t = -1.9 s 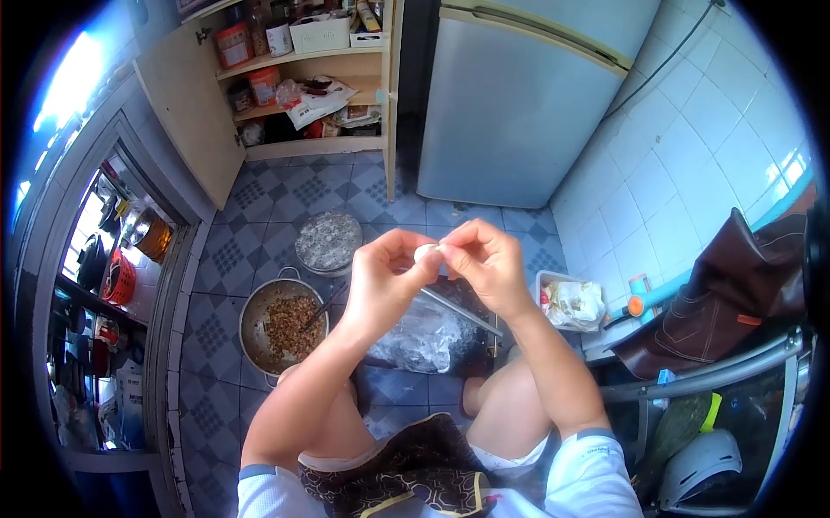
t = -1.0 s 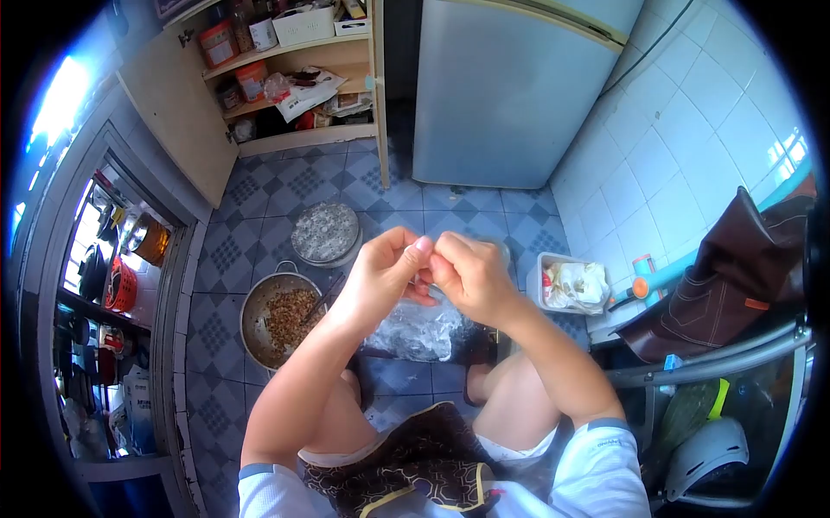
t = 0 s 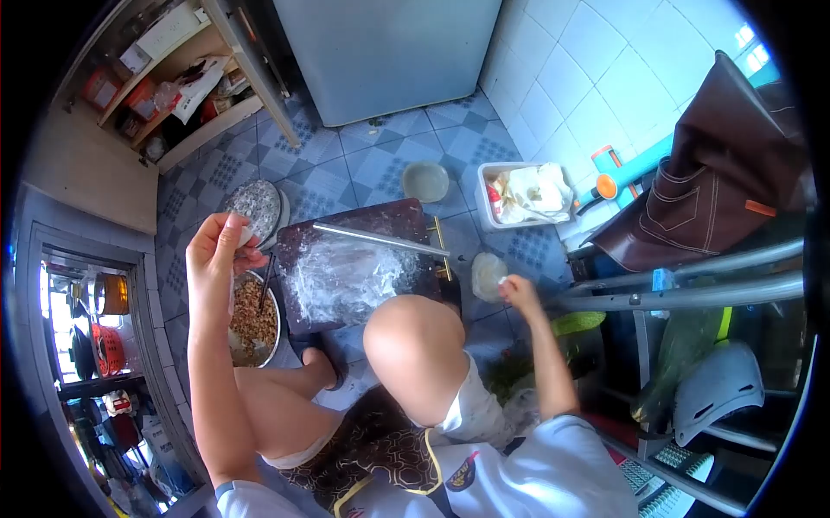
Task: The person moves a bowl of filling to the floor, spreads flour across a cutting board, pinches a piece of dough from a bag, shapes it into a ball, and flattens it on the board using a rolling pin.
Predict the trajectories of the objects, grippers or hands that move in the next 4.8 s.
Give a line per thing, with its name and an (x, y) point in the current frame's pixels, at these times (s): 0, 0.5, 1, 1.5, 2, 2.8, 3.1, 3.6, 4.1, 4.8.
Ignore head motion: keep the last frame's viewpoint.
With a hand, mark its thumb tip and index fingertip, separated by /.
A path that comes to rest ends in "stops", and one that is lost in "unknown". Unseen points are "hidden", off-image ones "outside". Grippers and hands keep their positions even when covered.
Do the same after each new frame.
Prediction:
white dough piece: (245, 236) (265, 231) (266, 237) hidden hidden hidden hidden hidden (249, 252) (269, 268)
left hand: (233, 214)/(246, 222) (255, 209)/(267, 219) (249, 222)/(276, 213) (168, 229)/(230, 169) (170, 215)/(224, 159) (267, 221)/(359, 198) (185, 202)/(251, 148) (207, 223)/(231, 152) (215, 198)/(265, 153) (240, 200)/(277, 167)
right hand: (501, 282)/(498, 285) (485, 273)/(487, 273) (443, 221)/(444, 214) (178, 357)/(142, 290) (201, 332)/(157, 270) (201, 340)/(161, 239) (230, 342)/(186, 252) (216, 317)/(197, 198) (219, 306)/(192, 194) (211, 202)/(221, 154)

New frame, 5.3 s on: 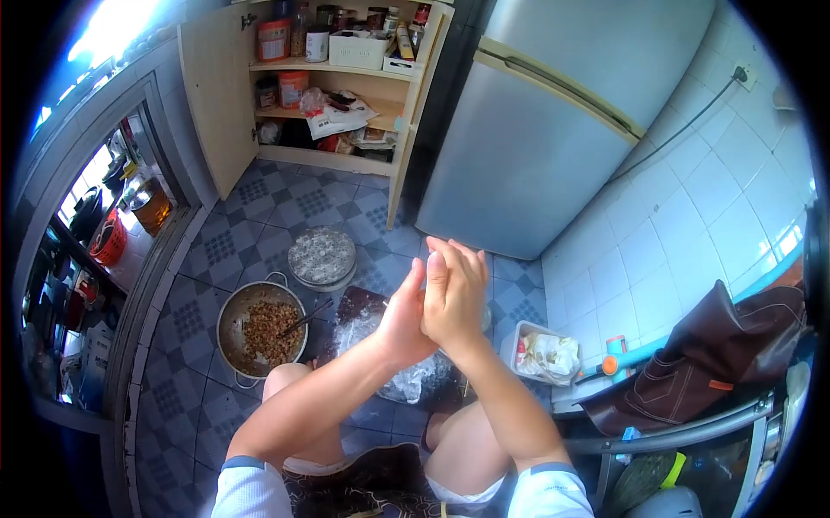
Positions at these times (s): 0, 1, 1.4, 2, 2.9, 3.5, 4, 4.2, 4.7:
white dough piece: (423, 321) (416, 326) (411, 326) (404, 313) (363, 355) (362, 358) (359, 354) (358, 355) hidden
left hand: (420, 257)/(470, 263) (397, 255)/(467, 267) (395, 251)/(459, 261) (375, 239)/(465, 268) (331, 252)/(356, 254) (304, 257)/(331, 262) (311, 259)/(336, 264) stops
right hand: (430, 257)/(431, 240) (433, 253)/(438, 237) (421, 257)/(436, 231) (415, 313)/(409, 289) (360, 358)/(365, 350) (357, 357)/(371, 350) (355, 356)/(365, 350) (357, 358)/(362, 350) (352, 352)/(358, 354)

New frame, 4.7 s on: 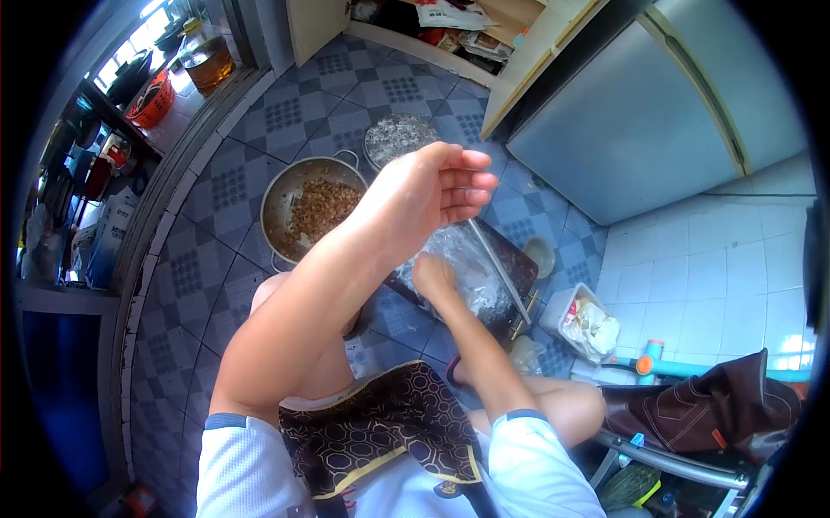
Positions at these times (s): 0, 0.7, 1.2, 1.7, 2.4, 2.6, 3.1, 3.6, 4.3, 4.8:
right hand: (418, 260)/(422, 264) (421, 264)/(423, 265) (424, 267)/(426, 264) (427, 270)/(426, 265) (427, 269)/(424, 264) (426, 269)/(424, 265) (429, 266)/(429, 262) (425, 265)/(423, 260) (420, 268)/(428, 257) (437, 275)/(441, 257)

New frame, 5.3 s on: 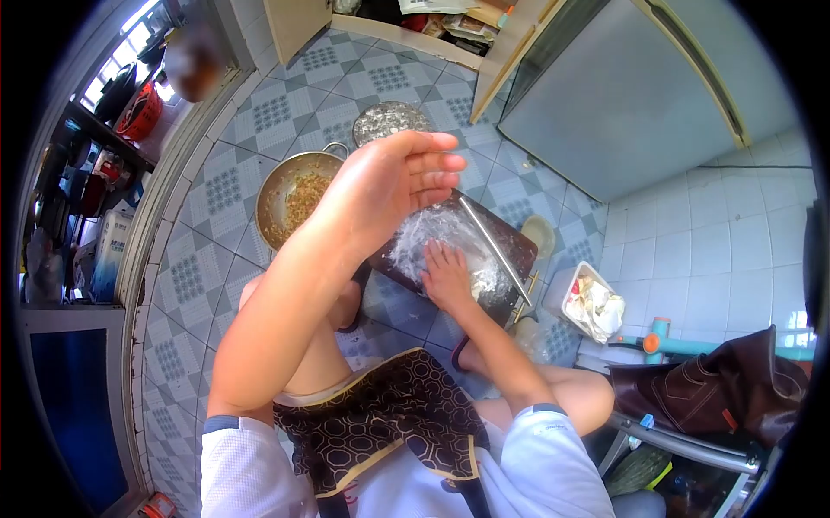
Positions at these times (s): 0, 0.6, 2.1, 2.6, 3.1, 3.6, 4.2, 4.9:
metal rolling pin: (497, 253) (497, 253) (508, 236) (479, 258) (477, 238) (478, 238) (475, 250) (483, 216)
left hand: (420, 137)/(452, 143) (428, 137)/(460, 146) (460, 245)/(463, 238) (447, 237)/(445, 211) (447, 211)/(445, 181) (449, 207)/(447, 178) (443, 228)/(441, 196) (446, 222)/(448, 205)
right hand: (424, 273)/(427, 247) (426, 264)/(432, 237) (517, 280)/(527, 271) (483, 284)/(489, 265) (488, 258)/(503, 231) (486, 260)/(507, 233) (479, 284)/(500, 250) (495, 259)/(510, 252)

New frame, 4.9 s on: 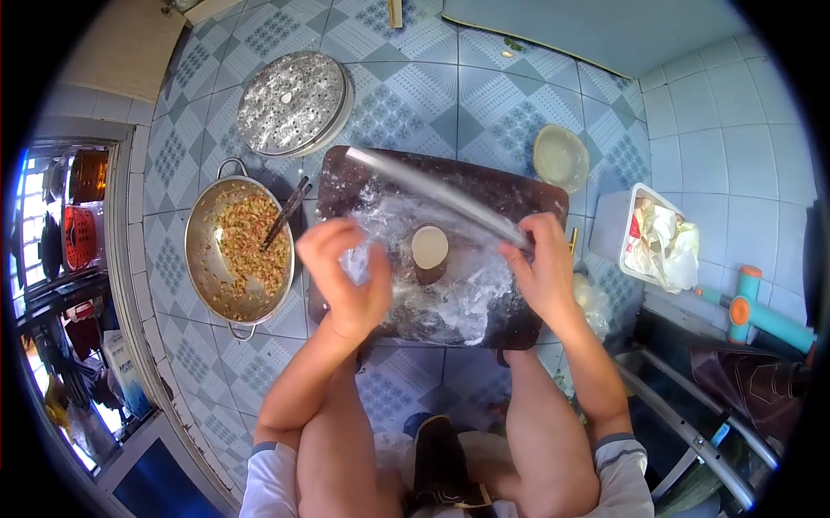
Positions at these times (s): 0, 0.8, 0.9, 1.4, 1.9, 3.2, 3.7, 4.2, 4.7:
white dough piece: (429, 246) (366, 202) (386, 215) (460, 227) (454, 273) (443, 254) stops
metal rolling pin: (444, 197) (475, 177) (474, 178) (475, 177) (473, 180) (450, 274) (451, 280) (455, 279) (446, 270)
left hand: (376, 243)/(361, 219) (363, 216)/(365, 211) (385, 232)/(389, 224) (467, 252)/(475, 237) (434, 303)/(451, 290) (400, 252)/(387, 200) (402, 258)/(391, 208) (401, 259)/(378, 208) (391, 240)/(362, 190)
right hand: (496, 252)/(519, 229) (506, 242)/(524, 233) (506, 242)/(523, 233) (506, 242)/(524, 233) (506, 244)/(525, 236) (481, 288)/(496, 242) (479, 296)/(496, 237) (481, 287)/(503, 228) (475, 282)/(501, 221)

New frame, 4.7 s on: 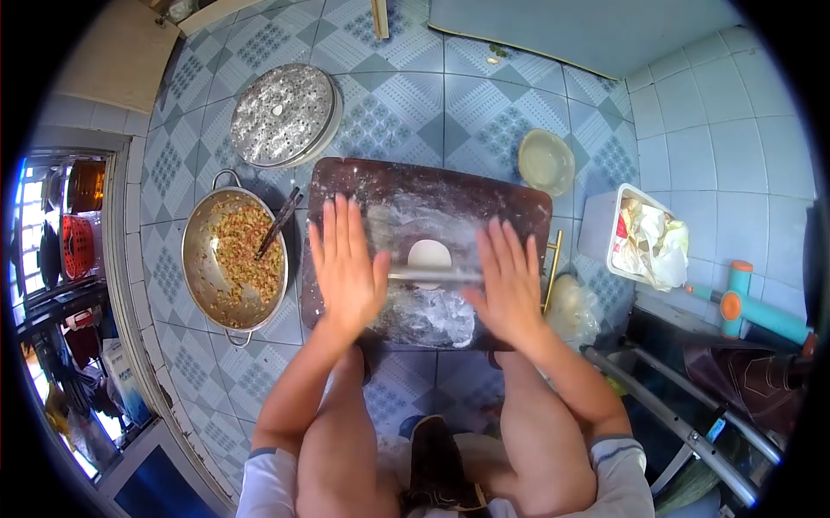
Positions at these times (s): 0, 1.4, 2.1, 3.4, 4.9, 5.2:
white dough piece: (429, 262) (429, 262) (429, 262) (429, 262) (440, 264) (383, 199)
metal rolling pin: (432, 275) (418, 257) (426, 245) (429, 261) (463, 195) (462, 194)
left hand: (378, 247)/(349, 200) (358, 231)/(329, 190) unknown
right hand: (461, 285)/(484, 226) (457, 265)/(479, 201) (469, 247)/(485, 187) (475, 282)/(487, 235) (497, 253)/(515, 240) (497, 253)/(516, 240)

